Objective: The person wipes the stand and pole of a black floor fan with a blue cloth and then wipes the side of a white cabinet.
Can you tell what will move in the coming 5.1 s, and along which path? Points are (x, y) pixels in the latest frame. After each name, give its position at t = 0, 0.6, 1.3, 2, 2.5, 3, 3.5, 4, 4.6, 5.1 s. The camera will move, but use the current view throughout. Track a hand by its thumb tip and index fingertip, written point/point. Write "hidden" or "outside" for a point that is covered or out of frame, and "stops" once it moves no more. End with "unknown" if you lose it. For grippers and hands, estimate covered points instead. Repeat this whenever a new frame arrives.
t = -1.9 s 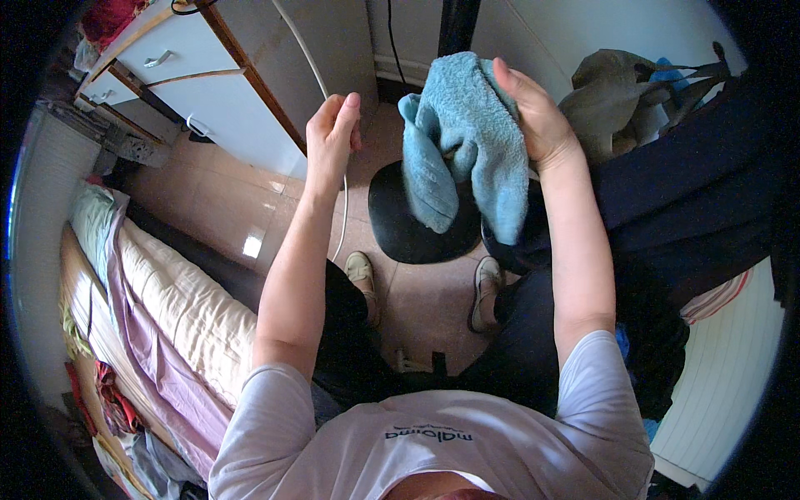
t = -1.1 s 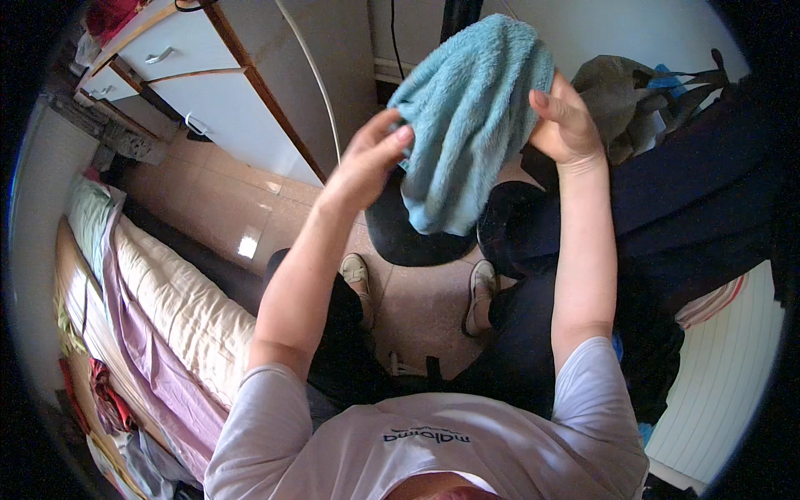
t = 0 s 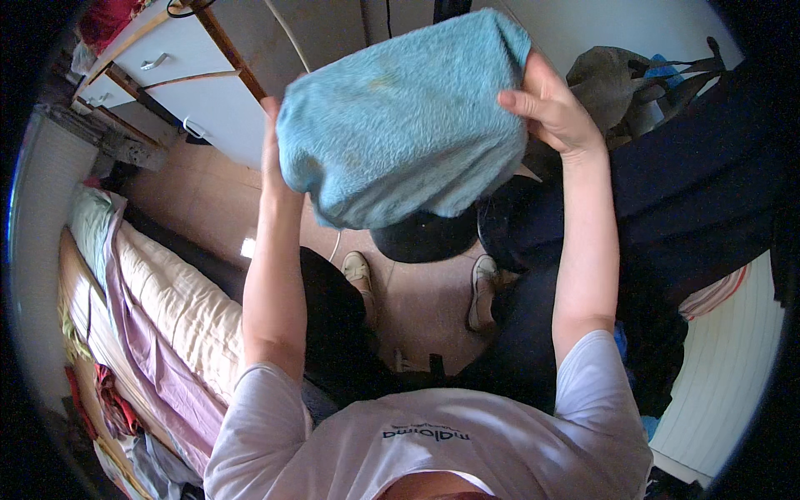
blue cloth: (402, 125) (430, 128) (393, 158) (405, 155) (421, 229) (449, 151) (401, 185) (319, 22) (477, 17) (446, 93)
left hand: (267, 95)/(314, 82) (339, 98)/(363, 102) (389, 124)/(393, 89) (386, 141)/(397, 129) (399, 201)/(418, 185) (395, 137)/(373, 141) (377, 108)/(408, 91) outside (485, 1)/outside (464, 93)/(424, 66)
right hand: (505, 95)/(491, 38) (509, 61)/(508, 26) (395, 130)/(407, 69) (447, 99)/(434, 85) (441, 201)/(370, 136) (429, 123)/(431, 110) (360, 130)/(362, 110) (533, 15)/(523, 4) outside outside

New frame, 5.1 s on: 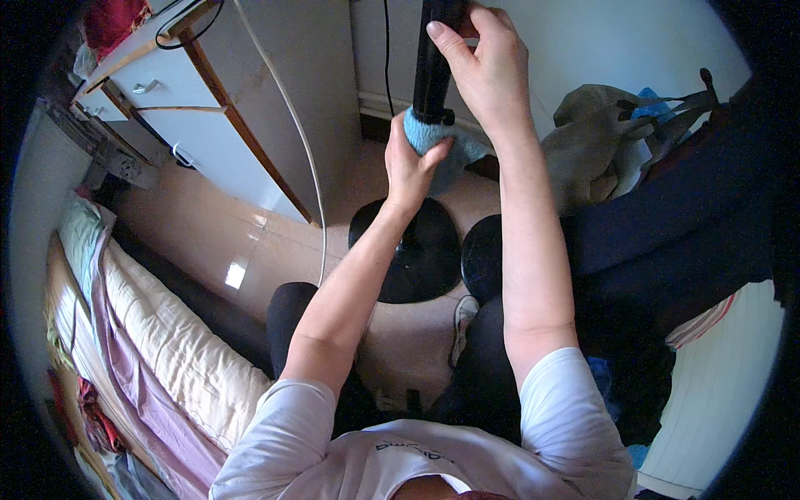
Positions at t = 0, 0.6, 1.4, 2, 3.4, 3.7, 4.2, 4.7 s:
blue cloth: (434, 140) (427, 173) (429, 164) (434, 155) (447, 133) (431, 160) (417, 184) (420, 194)
left hand: (452, 141)/(414, 111) (438, 180)/(417, 148) (445, 172)/(420, 146) (462, 163)/(431, 143) (470, 145)/(443, 122) (453, 166)/(424, 145) (440, 188)/(415, 166) (437, 204)/(419, 181)
right hand: (441, 16)/(457, 6) (417, 26)/(430, 30) (420, 23)/(432, 14) (462, 11)/(462, 6) (428, 40)/(444, 24) (432, 38)/(446, 21) (412, 32)/(430, 19) (431, 37)/(446, 25)

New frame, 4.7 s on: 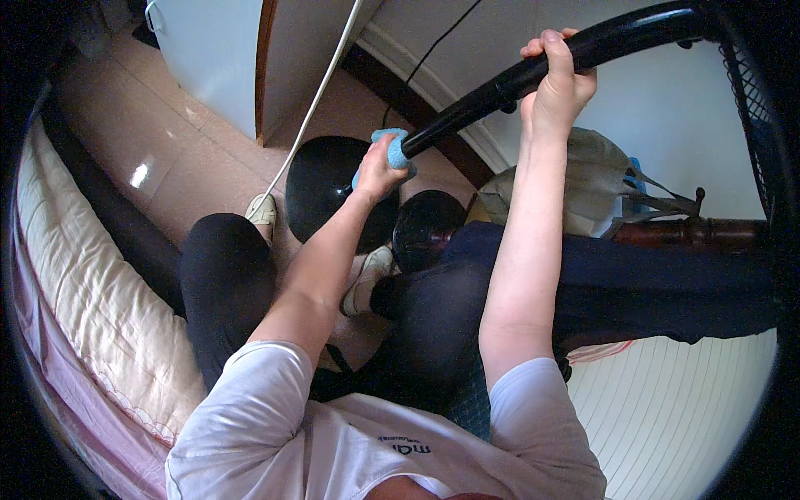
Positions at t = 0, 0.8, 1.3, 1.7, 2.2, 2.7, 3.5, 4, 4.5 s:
blue cloth: (396, 150) (398, 130) (435, 125) (393, 175) (369, 167) (380, 186) (440, 128) (407, 145) (463, 95)
left hand: (410, 166)/(400, 136) (431, 162)/(416, 120) (466, 144)/(446, 103) (397, 128)/(402, 148) (380, 158)/(374, 156) (360, 165)/(372, 176) (450, 76)/(465, 105) (403, 119)/(407, 123) (473, 119)/(464, 70)
right hand: (551, 37)/(563, 35) (554, 41)/(566, 37) (557, 41)/(565, 36) (562, 43)/(571, 39) (568, 43)/(571, 40) (578, 50)/(571, 45) (557, 39)/(566, 34) (559, 34)/(568, 30) (584, 46)/(551, 25)

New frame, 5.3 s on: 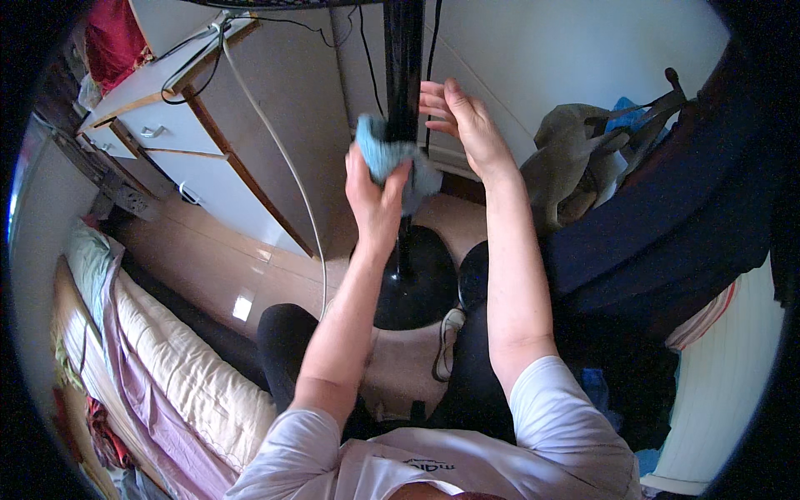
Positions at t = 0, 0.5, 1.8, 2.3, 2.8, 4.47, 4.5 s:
blue cloth: (394, 156) (428, 90) (402, 236) (400, 236) (402, 243) (323, 135) (331, 129)
left hand: (404, 163)/(379, 138) (440, 69)/(389, 41) (419, 242)/(410, 220) (417, 245)/(398, 225) (412, 258)/(400, 233) (263, 147)/(267, 137) (267, 145)/(269, 136)
right hand: (453, 83)/(418, 90) (458, 84)/(434, 91) (378, 124)/(389, 111) (379, 121)/(388, 126) (384, 125)/(394, 120) (329, 142)/(325, 128) (336, 135)/(332, 121)

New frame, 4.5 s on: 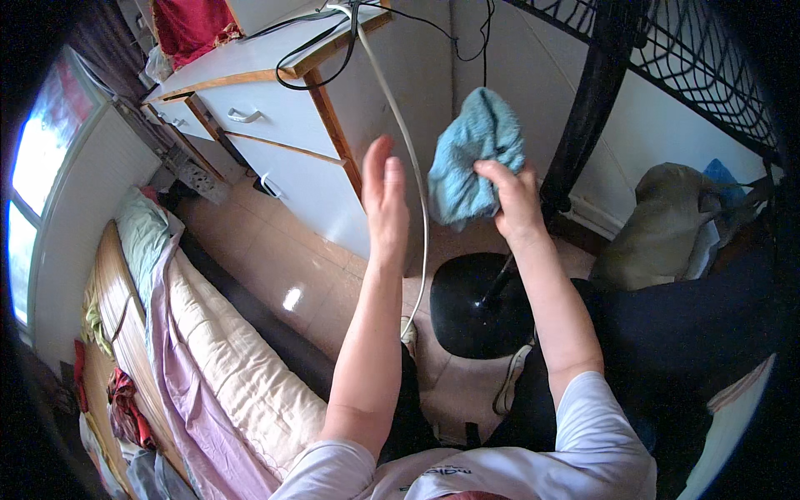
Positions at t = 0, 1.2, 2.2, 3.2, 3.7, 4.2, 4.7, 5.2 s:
blue cloth: (475, 156) (426, 57) outside (452, 125) (436, 78) (418, 66) (426, 150) (406, 131)
white power cable: (406, 137) (289, 85) (286, 83) (286, 85) (271, 95) (273, 91) (284, 86) (279, 90)
left hand: (399, 159)/(394, 147) (315, 140)/(310, 98) (322, 136)/(309, 103) (322, 134)/(314, 102) (307, 144)/(300, 110) (314, 134)/(299, 108) (317, 135)/(312, 101) (310, 139)/(305, 106)
right hand: (482, 165)/(475, 148) (415, 62)/(434, 47) outside (456, 97)/(468, 93) (433, 72)/(447, 60) (418, 60)/(435, 42) (425, 140)/(439, 131) (403, 148)/(418, 124)

